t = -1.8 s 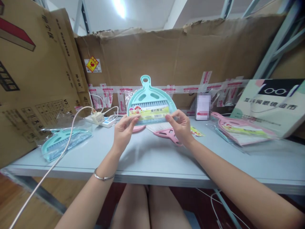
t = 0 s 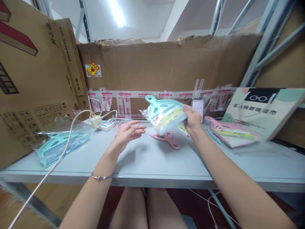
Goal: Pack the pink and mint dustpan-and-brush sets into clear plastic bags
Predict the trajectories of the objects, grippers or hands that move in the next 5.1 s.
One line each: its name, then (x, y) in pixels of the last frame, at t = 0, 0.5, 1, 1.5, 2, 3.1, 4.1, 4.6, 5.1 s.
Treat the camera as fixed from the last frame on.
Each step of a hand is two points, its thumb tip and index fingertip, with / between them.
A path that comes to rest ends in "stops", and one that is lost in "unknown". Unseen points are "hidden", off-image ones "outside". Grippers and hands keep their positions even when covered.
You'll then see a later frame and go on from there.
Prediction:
bagged mint dustpan-and-brush set: (165, 114) (181, 118) (202, 123) (225, 128) stops
pink dustpan: (122, 126) (122, 126) (122, 126) (132, 130) (123, 125) (151, 129) (150, 133) (148, 132) (140, 134)
pink brush with white bristles: (163, 136) (163, 136) (163, 136) (163, 136) (163, 136) (163, 136) (170, 132) (191, 118) (158, 132)
left hand: (141, 125)/(141, 123) (141, 123)/(143, 125) (129, 117)/(133, 120) (133, 129)/(125, 127) (113, 122)/(112, 115) (141, 116)/(142, 115) (144, 122)/(146, 120) (142, 122)/(145, 118) (143, 122)/(147, 120)

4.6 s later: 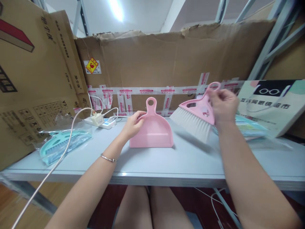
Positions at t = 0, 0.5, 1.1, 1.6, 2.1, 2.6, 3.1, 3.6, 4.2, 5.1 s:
pink dustpan: (152, 130) (143, 132) (154, 135) (152, 133) (154, 135) (152, 133) (149, 131) (149, 129) (144, 120) (148, 115)
pink brush with white bristles: (197, 113) (162, 129) (153, 128) (152, 130) (153, 130) (151, 129) (148, 127) (148, 126) (141, 117) (144, 113)
yellow-green label card: (194, 130) (194, 130) (194, 130) (194, 130) (194, 130) (194, 130) (188, 127) (187, 125) (144, 123) (149, 117)
left hand: (144, 119)/(147, 115) (145, 119)/(149, 117) (151, 119)/(148, 125) (150, 121)/(150, 121) (150, 119)/(149, 125) (150, 118)/(146, 125) (145, 116)/(143, 124) (144, 114)/(141, 122) (133, 109)/(134, 115) (146, 119)/(143, 110)
right hand: (209, 89)/(213, 97) (160, 105)/(161, 109) (152, 109)/(153, 104) (151, 116)/(153, 120) (150, 118)/(158, 124) (149, 117)/(155, 123) (187, 130)/(192, 128) (184, 117)/(184, 112) (147, 122)/(146, 119) (154, 115)/(159, 114)

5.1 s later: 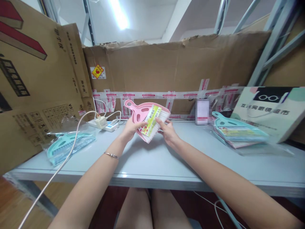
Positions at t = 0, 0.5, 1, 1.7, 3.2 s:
pink dustpan: (150, 119) (151, 121) (152, 119) (170, 111) (161, 120)
pink brush with white bristles: (146, 117) (147, 118) (150, 117) (168, 109) (158, 117)
yellow-green label card: (151, 121) (152, 122) (154, 120) (175, 113) (165, 122)
clear plastic bag: (68, 125) (68, 125) (67, 127) (131, 102) (144, 114)
left hand: (148, 123)/(145, 114) (137, 113)/(130, 110) (74, 121)/(68, 127) (119, 102)/(117, 100) (157, 126)/(152, 113)
right hand: (155, 118)/(160, 118) (153, 122)/(153, 120) (154, 121)/(155, 119) (173, 113)/(175, 109) (163, 123)/(164, 120)

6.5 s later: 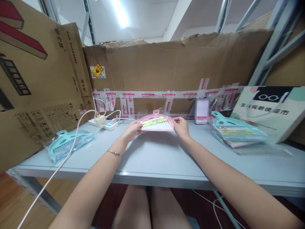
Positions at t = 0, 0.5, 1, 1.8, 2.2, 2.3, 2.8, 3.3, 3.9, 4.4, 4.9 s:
pink dustpan: (156, 123) (152, 124) (152, 122) (150, 121) (151, 119) (152, 117) (152, 119) (154, 119) (154, 112) (151, 112) (153, 116)
pink brush with white bristles: (156, 121) (152, 120) (152, 119) (149, 118) (150, 116) (151, 114) (151, 116) (153, 116) (154, 109) (151, 109) (152, 114)
yellow-green label card: (154, 122) (149, 120) (152, 125) (151, 123) (152, 120) (153, 119) (154, 120) (155, 119) (155, 115) (151, 117) (155, 123)
left hand: (144, 125)/(145, 123) (138, 121)/(137, 119) (142, 122)/(143, 121) (140, 123)/(141, 120) (145, 121)/(145, 118) (146, 124)/(146, 118) (145, 121)/(144, 123) (148, 121)/(145, 123) (143, 117)/(142, 118) (139, 115)/(135, 119) (145, 128)/(142, 119)
right hand: (170, 120)/(171, 120) (166, 122)/(168, 118) (164, 124)/(164, 123) (162, 120)/(167, 121) (162, 123)/(165, 122) (164, 122)/(166, 123) (163, 124)/(164, 123) (166, 122)/(167, 121) (163, 121)/(166, 119) (159, 124)/(168, 112) (163, 126)/(166, 114)

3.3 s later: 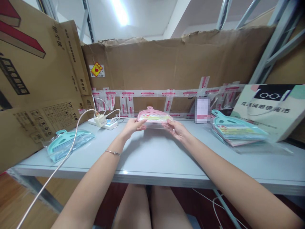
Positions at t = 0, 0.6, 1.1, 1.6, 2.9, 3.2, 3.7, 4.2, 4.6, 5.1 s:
pink dustpan: (154, 118) (154, 111) (151, 111) (153, 115) (148, 118) (147, 116) (151, 125) (153, 125) (156, 122) (147, 124)
pink brush with white bristles: (153, 115) (153, 108) (151, 108) (152, 113) (147, 116) (145, 114) (148, 123) (150, 122) (153, 121) (148, 123)
yellow-green label card: (155, 118) (155, 114) (151, 115) (156, 122) (152, 126) (153, 124) (157, 125) (160, 124) (164, 121) (186, 128)
clear plastic bag: (155, 120) (154, 114) (151, 114) (154, 119) (151, 121) (150, 117) (117, 98) (79, 110) (68, 131) (68, 131)
left hand: (148, 120)/(145, 123) (143, 116)/(142, 118) (138, 114)/(135, 118) (145, 127)/(142, 118) (140, 114)/(140, 115) (134, 110)/(137, 111) (99, 108)/(108, 106) (66, 101)/(46, 93) (145, 109)/(141, 108) (141, 113)/(140, 110)
right hand: (166, 121)/(167, 120) (163, 120)/(166, 118) (159, 123)/(168, 111) (163, 125)/(166, 113) (162, 123)/(162, 125) (158, 123)/(158, 123) (160, 123)/(162, 122) (163, 122)/(164, 121) (165, 122)/(166, 120) (171, 114)/(174, 110)

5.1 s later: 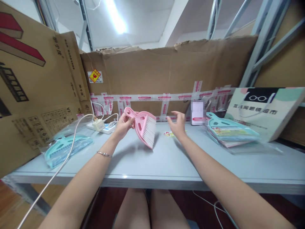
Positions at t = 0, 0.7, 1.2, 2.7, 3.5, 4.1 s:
bagged mint dustpan-and-brush set: (231, 129) (231, 129) (231, 129) (231, 129) (229, 127) (228, 122)
pink dustpan: (142, 127) (143, 130) (129, 123) (124, 134) stops
pink brush with white bristles: (145, 126) (149, 124) (152, 125) (154, 136) (159, 135) (159, 135)
yellow-green label card: (170, 134) (170, 134) (170, 134) (180, 133) (183, 134) (183, 134)
left hand: (137, 117)/(136, 114) (147, 126)/(140, 115) (134, 120)/(127, 110) (159, 151)/(159, 154) (133, 147)/(134, 138) (145, 131)/(145, 124)
right hand: (167, 118)/(170, 113) (145, 129)/(149, 125) (150, 124)/(150, 123) (179, 135)/(181, 134) (244, 121)/(248, 122) (247, 115)/(249, 113)

